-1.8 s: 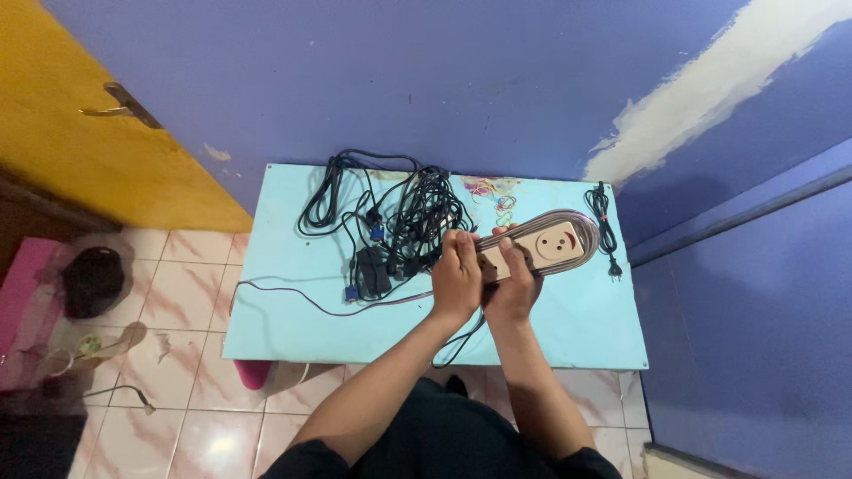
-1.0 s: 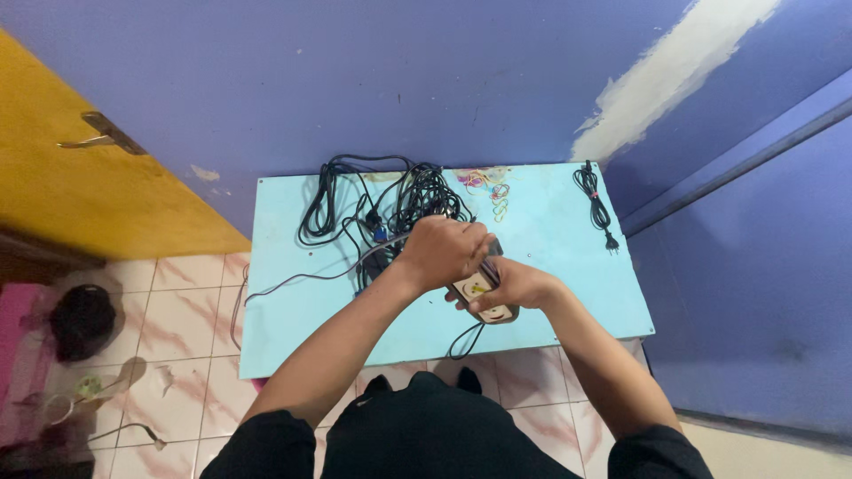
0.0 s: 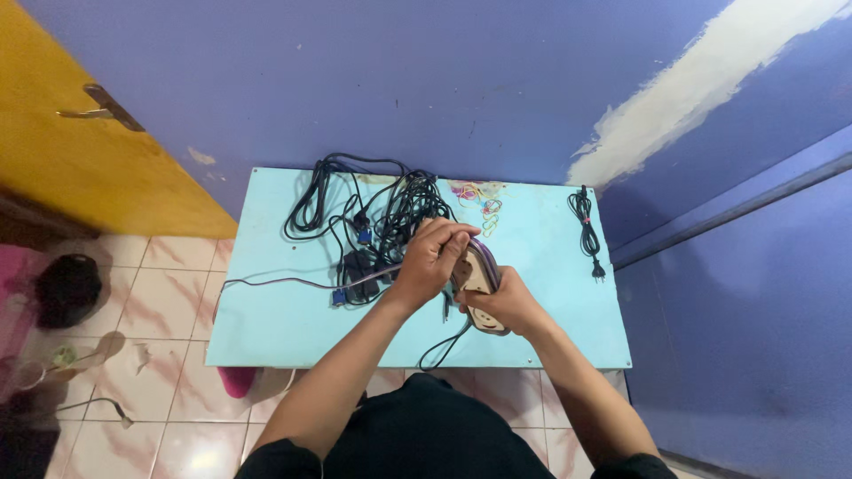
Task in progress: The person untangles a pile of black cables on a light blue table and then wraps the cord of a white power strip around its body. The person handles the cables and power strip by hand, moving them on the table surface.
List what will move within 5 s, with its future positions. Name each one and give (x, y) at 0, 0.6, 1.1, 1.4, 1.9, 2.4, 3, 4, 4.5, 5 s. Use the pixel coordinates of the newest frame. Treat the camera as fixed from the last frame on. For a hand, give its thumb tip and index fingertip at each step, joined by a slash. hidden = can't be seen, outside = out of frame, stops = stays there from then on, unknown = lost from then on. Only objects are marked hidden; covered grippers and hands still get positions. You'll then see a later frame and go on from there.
white power strip with cord: (477, 283) (472, 274) (455, 264) (465, 260) (479, 258) (478, 257) (464, 262) (469, 253) (521, 246) (509, 242)
left hand: (467, 235)/(477, 233) (461, 232)/(469, 222) (437, 231)/(446, 227) (432, 249)/(441, 232) (433, 244)/(440, 256) (450, 227)/(444, 240) (423, 217)/(421, 234) (438, 212)/(446, 197) (472, 258)/(481, 232) (472, 228)/(473, 227)
right hand: (460, 297)/(460, 289) (464, 290)/(459, 261) (437, 266)/(445, 244) (450, 254)/(458, 241) (475, 247)/(465, 236) (548, 242)/(530, 222) (511, 220)/(507, 254) (455, 255)/(465, 237) (503, 246)/(515, 232) (513, 240)/(509, 224)

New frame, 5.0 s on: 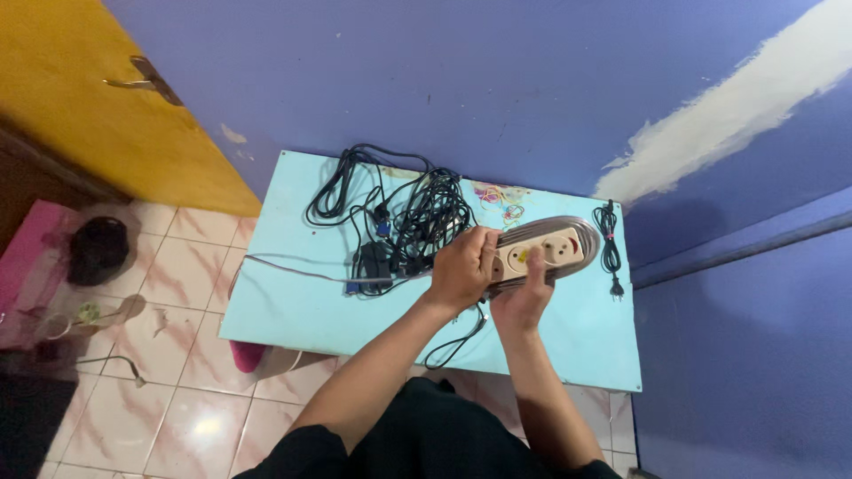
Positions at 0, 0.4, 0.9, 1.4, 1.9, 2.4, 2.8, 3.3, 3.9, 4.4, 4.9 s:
white power strip with cord: (532, 254) (501, 299) (469, 288) (495, 266) (518, 261) (542, 253) (541, 250) (514, 253) (511, 277) (531, 289) (525, 273)
left hand: (495, 236)/(497, 234) (497, 278)/(491, 269) (473, 211)/(457, 230) (461, 234)/(472, 229) (484, 238)/(487, 237) (507, 243)/(509, 234) (505, 238)/(498, 253) (498, 225)/(482, 239) (454, 234)/(447, 239) (479, 238)/(469, 248) (503, 215)/(494, 235)
right hand: (536, 253)/(534, 236) (531, 314)/(507, 284) (457, 299)/(462, 279) (480, 273)/(485, 253) (500, 265)/(509, 249) (525, 252)/(534, 235) (525, 253)/(535, 236) (509, 272)/(551, 229) (536, 265)/(533, 250) (550, 278)/(559, 268) (539, 284)/(558, 258)

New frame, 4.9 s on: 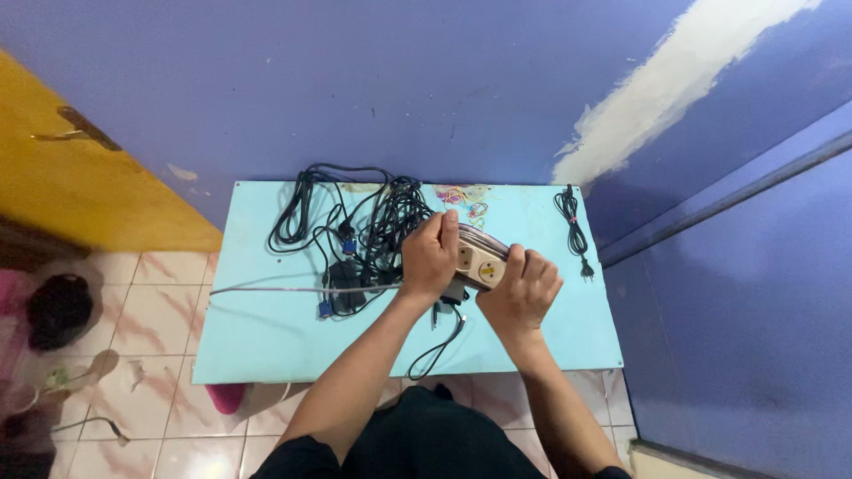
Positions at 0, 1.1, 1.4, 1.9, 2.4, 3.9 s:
white power strip with cord: (485, 265) (420, 304) (445, 272) (487, 260) (530, 259) (440, 311)
left hand: (454, 213)/(450, 234) (426, 232)/(421, 246) (400, 232)/(400, 227) (439, 249)/(447, 238) (472, 251)/(481, 259) (438, 284)/(426, 280)
right hand: (501, 273)/(513, 246) (417, 332)/(398, 301) (429, 298)/(417, 265) (461, 278)/(469, 234) (504, 275)/(509, 236) (423, 328)/(427, 303)

